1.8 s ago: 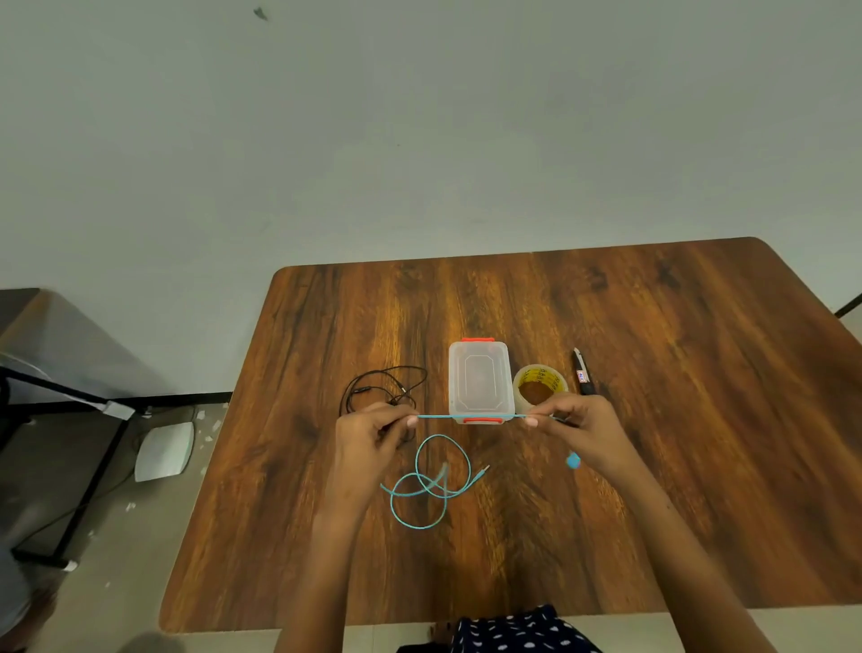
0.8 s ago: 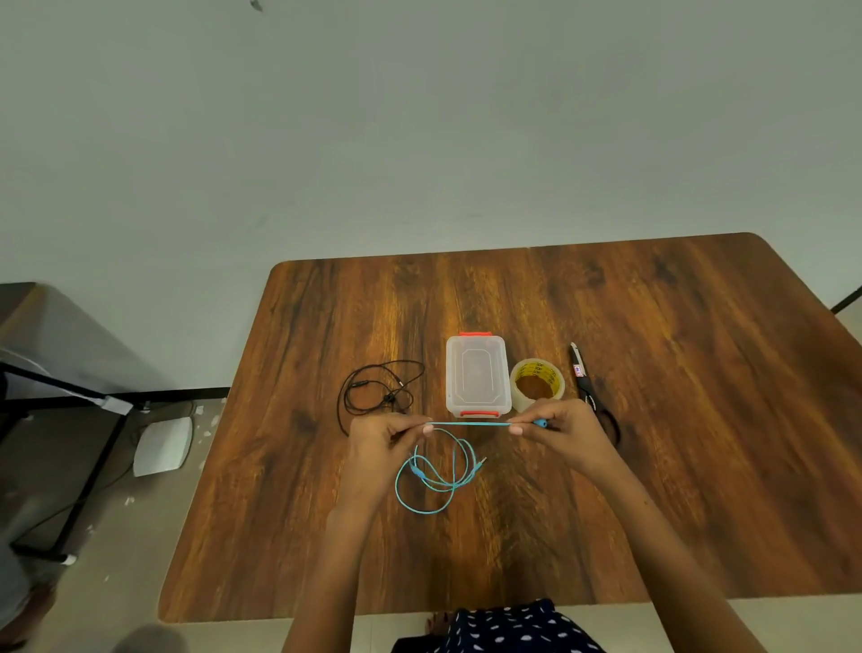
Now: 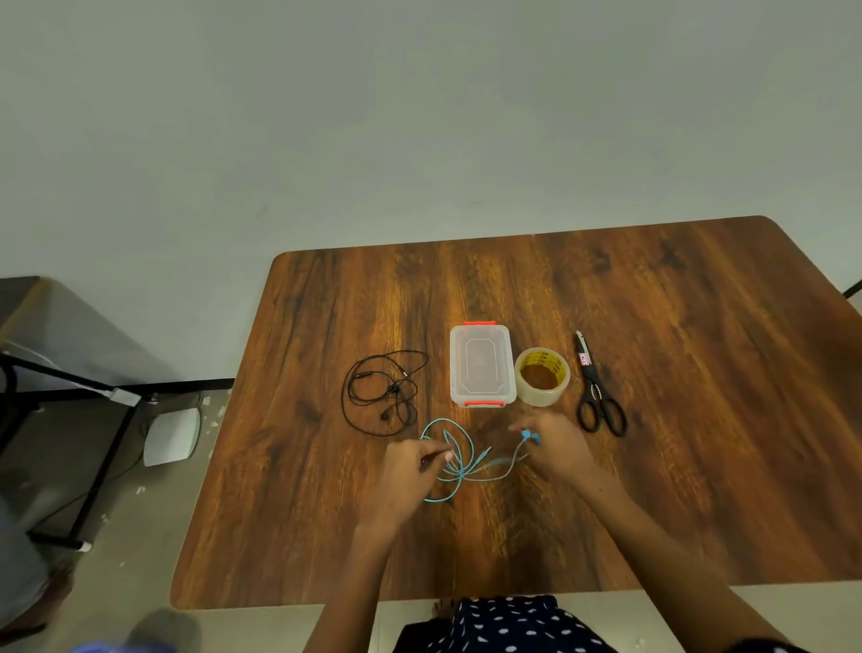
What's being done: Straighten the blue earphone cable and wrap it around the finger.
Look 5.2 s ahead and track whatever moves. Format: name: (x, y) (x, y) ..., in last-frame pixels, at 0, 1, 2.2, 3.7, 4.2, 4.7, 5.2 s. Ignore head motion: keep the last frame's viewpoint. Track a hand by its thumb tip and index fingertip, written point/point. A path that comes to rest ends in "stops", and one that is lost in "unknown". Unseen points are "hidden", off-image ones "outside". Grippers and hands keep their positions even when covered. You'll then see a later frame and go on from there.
blue earphone cable: (465, 464) (461, 432) (476, 449) (468, 454) (470, 453) (467, 443) (472, 453)
left hand: (449, 452)/(454, 441) (459, 439)/(465, 449) (458, 399)/(473, 406) (428, 413)/(400, 380) (431, 412)/(403, 369) (454, 453)/(458, 394) (464, 468)/(486, 412)
right hand: (523, 438)/(510, 427) (483, 422)/(482, 418) (453, 381)/(440, 382) (451, 429)/(447, 421) (443, 433)/(442, 427) (451, 415)/(452, 411) (454, 398)/(455, 390)

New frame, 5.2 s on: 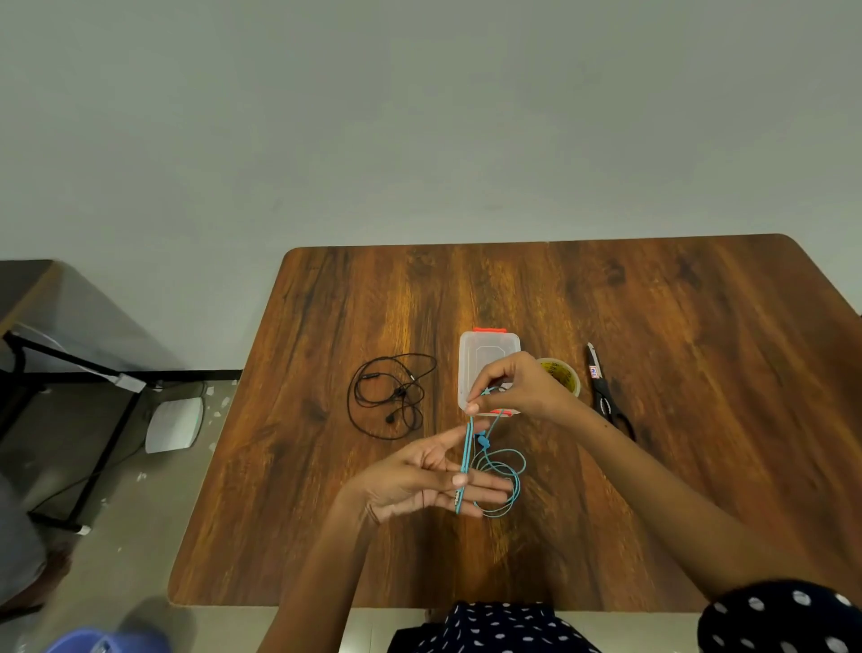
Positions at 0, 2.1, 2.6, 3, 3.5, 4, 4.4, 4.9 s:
blue earphone cable: (481, 466) (472, 447) (437, 412) (444, 435) (455, 458) (432, 396) (436, 407) (453, 450)
left hand: (473, 482)/(497, 425) (480, 456)/(486, 397) (433, 401)/(403, 366) (453, 445)/(432, 393) (462, 481)/(485, 423) (443, 402)/(418, 357) (453, 420)/(422, 371) (465, 471)/(469, 419)
right hand: (465, 409)/(466, 401) (464, 409)/(461, 425) (448, 434)/(440, 448) (456, 432)/(452, 428) (461, 403)/(458, 400) (447, 432)/(439, 443) (452, 447)/(446, 443) (464, 447)/(459, 441)

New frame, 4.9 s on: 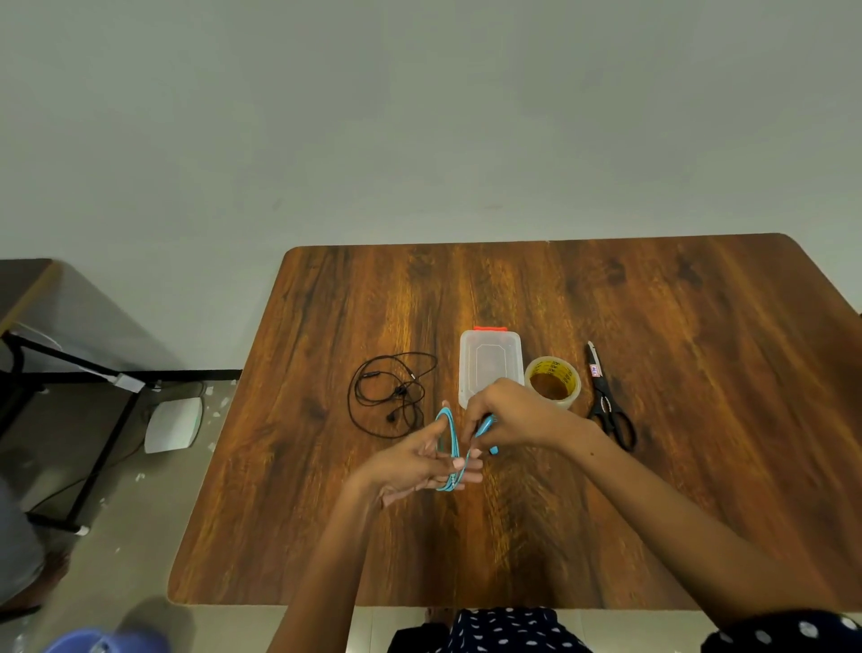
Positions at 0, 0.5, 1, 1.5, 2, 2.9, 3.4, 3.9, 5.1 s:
blue earphone cable: (454, 447) (460, 452) (459, 448) (441, 395) (423, 383) (457, 466) (446, 473) (441, 442) (445, 439)
left hand: (466, 468)/(470, 416) (472, 472)/(487, 426) (467, 460)/(489, 409) (446, 397)/(440, 352) (444, 396)/(412, 353) (467, 482)/(479, 426) (456, 486)/(474, 439) (449, 451)/(461, 398) (441, 426)/(452, 423)
right hand: (465, 444)/(460, 439) (465, 435)/(458, 420) (463, 393)/(455, 391) (454, 420)/(442, 421) (453, 425)/(449, 425) (463, 421)/(452, 415) (458, 417)/(451, 416) (455, 416)/(440, 413) (450, 425)/(450, 417)

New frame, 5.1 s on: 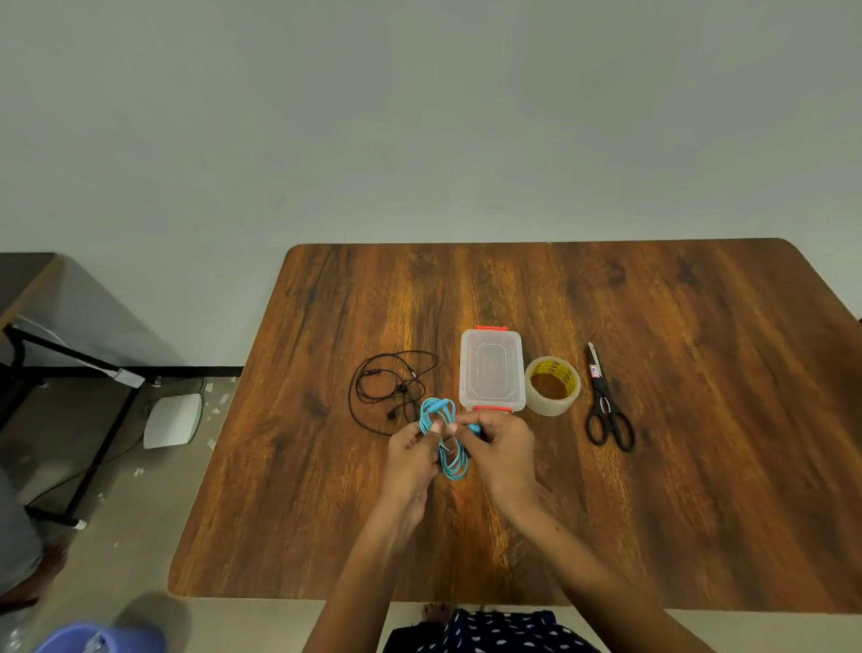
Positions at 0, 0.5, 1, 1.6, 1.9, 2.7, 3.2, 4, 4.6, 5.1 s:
left hand: (442, 423)/(453, 421) (448, 450)/(458, 441) (446, 429)/(464, 421) (441, 450)/(461, 436) (444, 453)/(465, 437) (461, 438)/(480, 434) (447, 418)/(469, 414) (451, 436)/(476, 429) (456, 440)/(483, 441) (450, 433)/(472, 434)
right hand: (452, 422)/(452, 414) (437, 442)/(435, 425) (457, 428)/(451, 419) (454, 436)/(451, 426) (452, 439)/(450, 431) (459, 437)/(454, 429) (449, 445)/(449, 418) (460, 440)/(454, 426) (453, 455)/(451, 431) (453, 446)/(446, 425)

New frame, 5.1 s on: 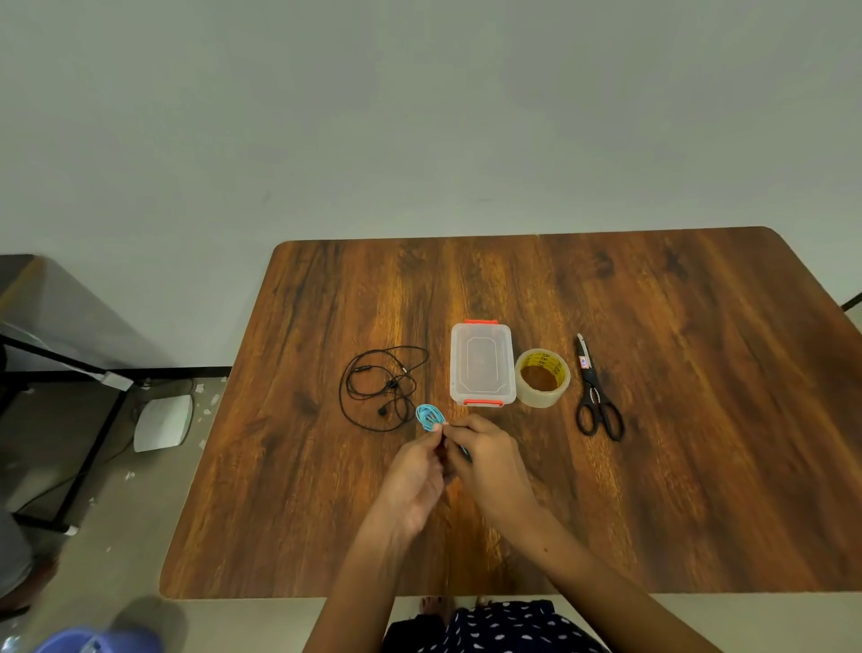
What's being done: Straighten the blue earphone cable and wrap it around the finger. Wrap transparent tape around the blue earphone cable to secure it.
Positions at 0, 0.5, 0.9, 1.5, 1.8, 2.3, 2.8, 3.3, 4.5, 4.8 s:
blue earphone cable: (435, 423) (443, 417) (438, 420) (440, 410) (443, 412) (446, 419) (448, 428) (437, 423) (525, 384) (556, 384)
transparent tape roll: (543, 377) (543, 377) (543, 377) (543, 377) (543, 377) (543, 377) (543, 377) (543, 377) (553, 372) (566, 379)
left hand: (441, 427)/(462, 427) (450, 422)/(461, 418) (447, 423)/(458, 419) (441, 407)/(453, 402) (445, 409)/(456, 402) (447, 415)/(458, 410) (451, 423)/(461, 418) (440, 417)/(449, 416) (528, 378)/(529, 378) (555, 385)/(549, 378)
right hand: (443, 439)/(436, 419) (447, 425)/(444, 408) (448, 427)/(440, 413) (457, 403)/(457, 396) (459, 404)/(455, 400) (453, 417)/(450, 404) (456, 424)/(449, 415) (471, 417)/(467, 410) (557, 392)/(541, 382) (570, 396)/(568, 390)

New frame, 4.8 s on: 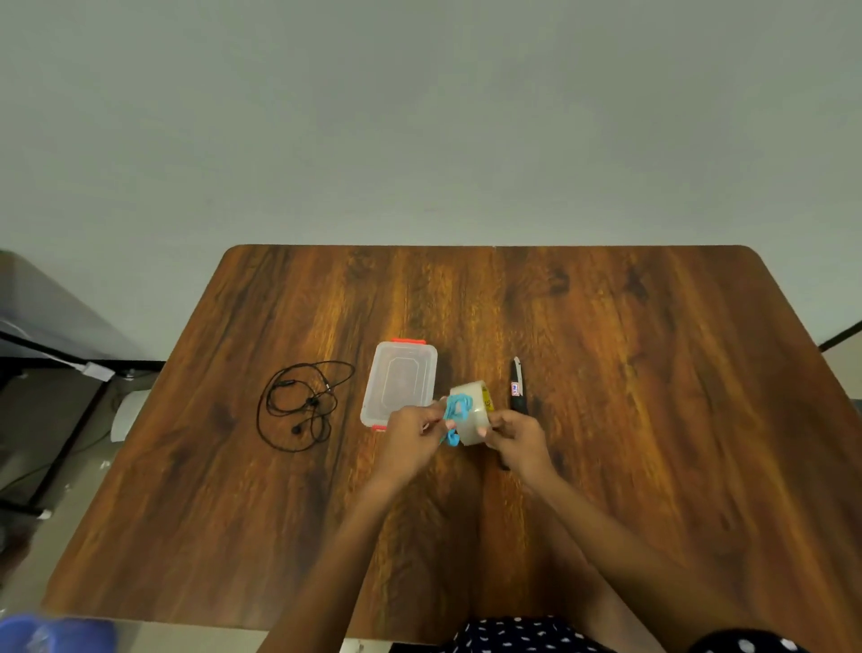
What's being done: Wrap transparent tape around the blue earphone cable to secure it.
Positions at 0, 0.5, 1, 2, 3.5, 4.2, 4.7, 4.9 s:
blue earphone cable: (455, 419) (480, 449) (479, 458) (480, 467) (426, 422) (396, 437) stops
transparent tape roll: (471, 412) (480, 412) (479, 415) (477, 418) (470, 413) (458, 422) (459, 427) (465, 430)
left hand: (451, 420)/(451, 410) (463, 444)/(471, 399) (458, 453)/(469, 403) (458, 468)/(473, 411) (433, 414)/(435, 399) (407, 433)/(416, 421) (399, 432)/(411, 423) (396, 438)/(411, 425)
right hand: (479, 429)/(480, 422) (502, 418)/(500, 405) (488, 389)/(485, 387) (496, 380)/(494, 392) (473, 399)/(472, 408) (482, 427)/(474, 407) (473, 433)/(452, 403) (481, 432)/(455, 403)

